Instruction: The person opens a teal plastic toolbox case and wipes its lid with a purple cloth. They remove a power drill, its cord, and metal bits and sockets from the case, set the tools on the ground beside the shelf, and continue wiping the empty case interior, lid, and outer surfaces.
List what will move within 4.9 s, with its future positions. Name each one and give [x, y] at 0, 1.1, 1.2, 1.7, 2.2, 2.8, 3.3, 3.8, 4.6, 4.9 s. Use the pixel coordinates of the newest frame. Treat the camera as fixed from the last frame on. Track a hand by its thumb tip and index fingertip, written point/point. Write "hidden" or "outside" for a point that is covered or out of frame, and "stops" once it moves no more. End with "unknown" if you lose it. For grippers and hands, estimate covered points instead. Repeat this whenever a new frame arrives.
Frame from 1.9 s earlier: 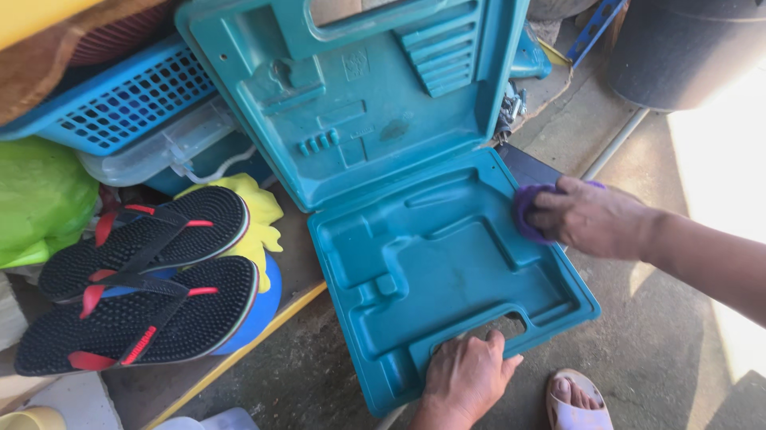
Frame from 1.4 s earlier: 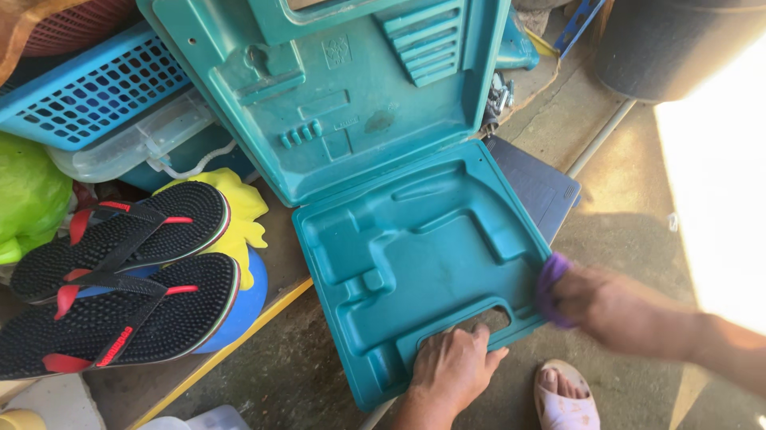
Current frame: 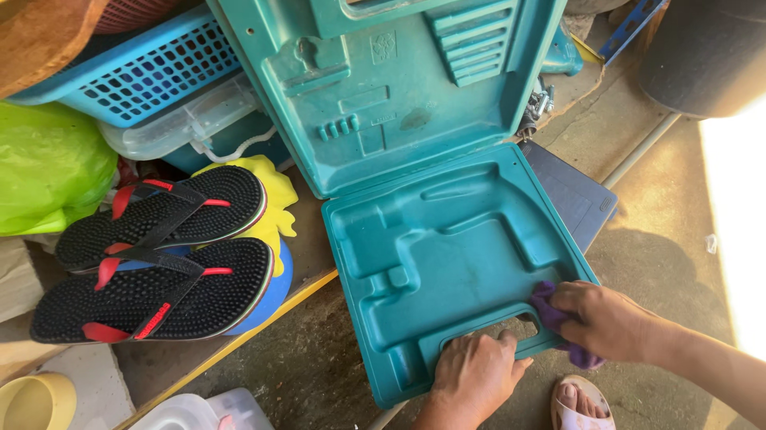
teal plastic tool case: [421, 173] [453, 226] [459, 230] [498, 247] [482, 256] [482, 260] stops
purple cloth: [563, 320] [618, 307] [622, 310] [673, 316] [507, 205] [424, 206] [412, 208] [408, 212] [495, 186] [435, 216]
left hand: [528, 365]/[503, 355] [351, 242]/[344, 242] [355, 242]/[350, 246] [384, 256]/[384, 257] [358, 263]/[364, 264] [352, 265]/[358, 261] [354, 260]/[364, 259] [345, 262]/[357, 258] stops
right hand: [560, 338]/[548, 319] [655, 345]/[618, 323] [655, 337]/[622, 319] [645, 300]/[622, 289] [465, 233]/[471, 235] [367, 261]/[372, 211] [361, 259]/[352, 237] [380, 276]/[367, 260] [480, 209]/[490, 175] [415, 284]/[411, 252]

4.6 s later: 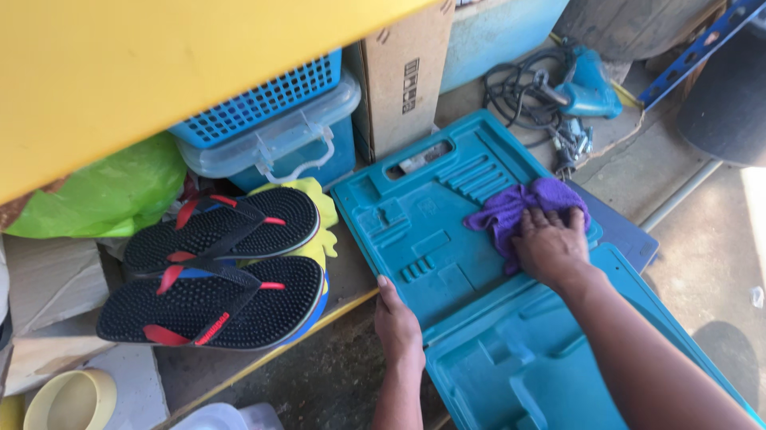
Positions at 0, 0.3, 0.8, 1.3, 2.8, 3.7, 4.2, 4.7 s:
purple cloth: [527, 215] [466, 241] [475, 244] [475, 244] [485, 242] [477, 242] [480, 240] [526, 200]
left hand: [381, 277]/[388, 279] [375, 278]/[385, 280] [381, 277]/[380, 289] [471, 278]/[462, 265] [491, 284]/[466, 266] [460, 264]/[455, 265] [427, 233]/[441, 236] [543, 160]/[526, 158]
right hand: [510, 237]/[522, 205] [443, 307]/[440, 274] [457, 289]/[455, 279] [607, 192]/[602, 194] [566, 161]/[574, 178] [562, 129]/[570, 133] [595, 119]/[596, 118] [580, 223]/[562, 224]

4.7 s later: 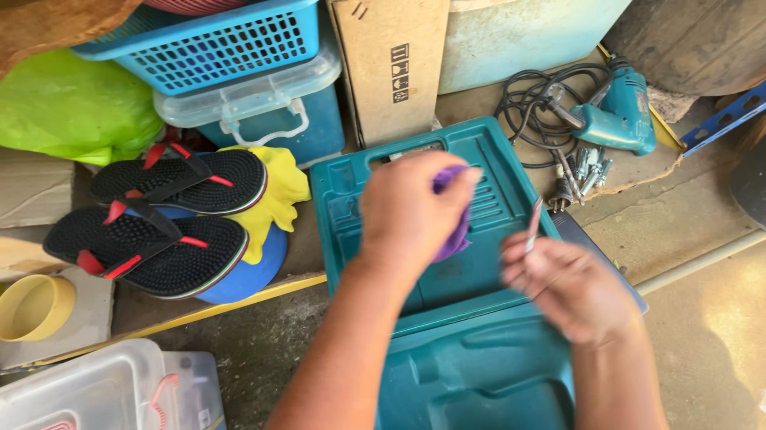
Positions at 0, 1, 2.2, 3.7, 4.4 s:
teal plastic tool case: [449, 313] [449, 313] [469, 323] [485, 388] [475, 380]
purple cloth: [452, 215] [515, 310] [426, 243] [441, 300] [366, 280]
left hand: [475, 175]/[462, 171] [488, 253]/[485, 243] [350, 271]/[304, 236] [370, 310]/[367, 270] [351, 300]/[349, 256]
right hand: [535, 256]/[517, 253] [519, 289]/[512, 228] [396, 210]/[396, 203] [438, 282]/[444, 266] [367, 256]/[365, 245]

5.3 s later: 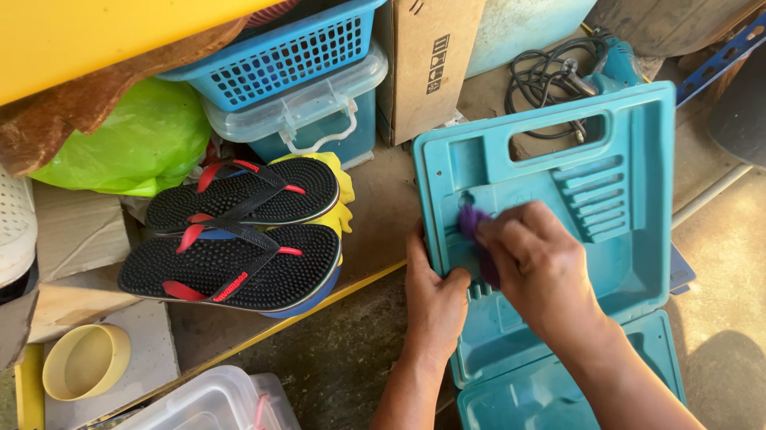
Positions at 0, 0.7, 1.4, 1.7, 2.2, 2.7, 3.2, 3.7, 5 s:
teal plastic tool case: [563, 340] [562, 336] [563, 339] [558, 340] [559, 341] [554, 344] [538, 349] stops
purple cloth: [481, 239] [485, 211] [541, 236] [481, 231] [476, 252] [473, 235] [656, 247] [543, 264] [526, 273]
left hand: [462, 272]/[438, 213] [464, 270]/[436, 212] [462, 262]/[417, 194] [458, 267]/[418, 197] [456, 271]/[413, 204] [452, 269]/[404, 203] [411, 275]/[371, 241] [472, 257]/[447, 228] [481, 267]/[474, 245]
right hand: [488, 239]/[485, 232] [494, 212]/[489, 204] [537, 207]/[543, 195] [481, 214]/[489, 204] [473, 235]/[475, 219] [485, 222]/[484, 207] [704, 223]/[689, 210] [560, 245]/[560, 239] [556, 243]/[561, 232]

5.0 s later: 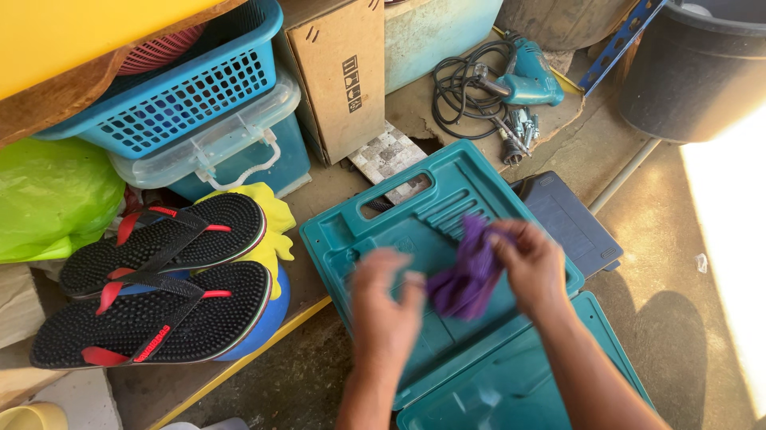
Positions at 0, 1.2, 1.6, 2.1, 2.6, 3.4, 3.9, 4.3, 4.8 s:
purple cloth: [467, 272] [476, 233] [483, 242] [486, 244] [515, 272] [502, 251] [465, 208] [469, 226] [476, 211]
left hand: [417, 275]/[409, 255] [447, 300]/[412, 239] [447, 296]/[410, 237] stops
right hand: [489, 239]/[493, 227] [474, 186]/[467, 178] [489, 212]/[486, 202] [500, 212]/[493, 201] [538, 257]/[529, 247] [519, 230]/[518, 222] [464, 175]/[462, 169] [462, 188]/[459, 179] [481, 179]/[475, 166]

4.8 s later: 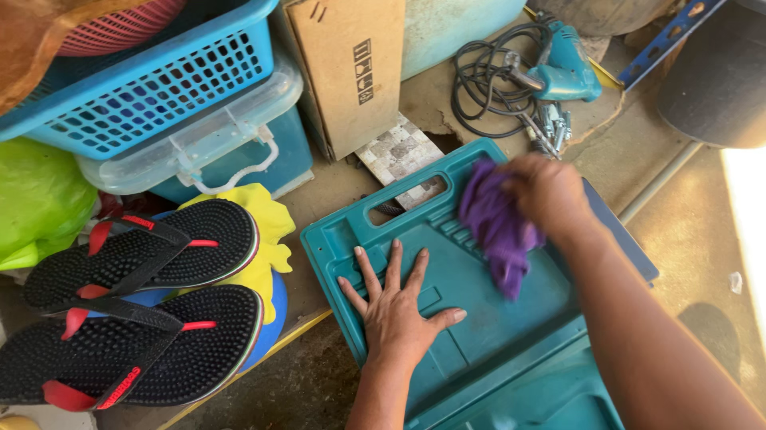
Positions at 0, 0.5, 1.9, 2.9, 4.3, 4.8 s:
purple cloth: [498, 225] [484, 194] [363, 229] [628, 176] [484, 296] [489, 245]
left hand: [463, 319]/[424, 250] [465, 320]/[425, 251] [460, 316]/[421, 251] [463, 322]/[425, 250] [455, 263]/[442, 253] [456, 313]/[431, 260]
right hand: [507, 189]/[500, 173] [469, 153]/[449, 151] [376, 203]/[342, 200] [671, 168]/[657, 141] [482, 264]/[476, 241] [466, 182]/[460, 172]

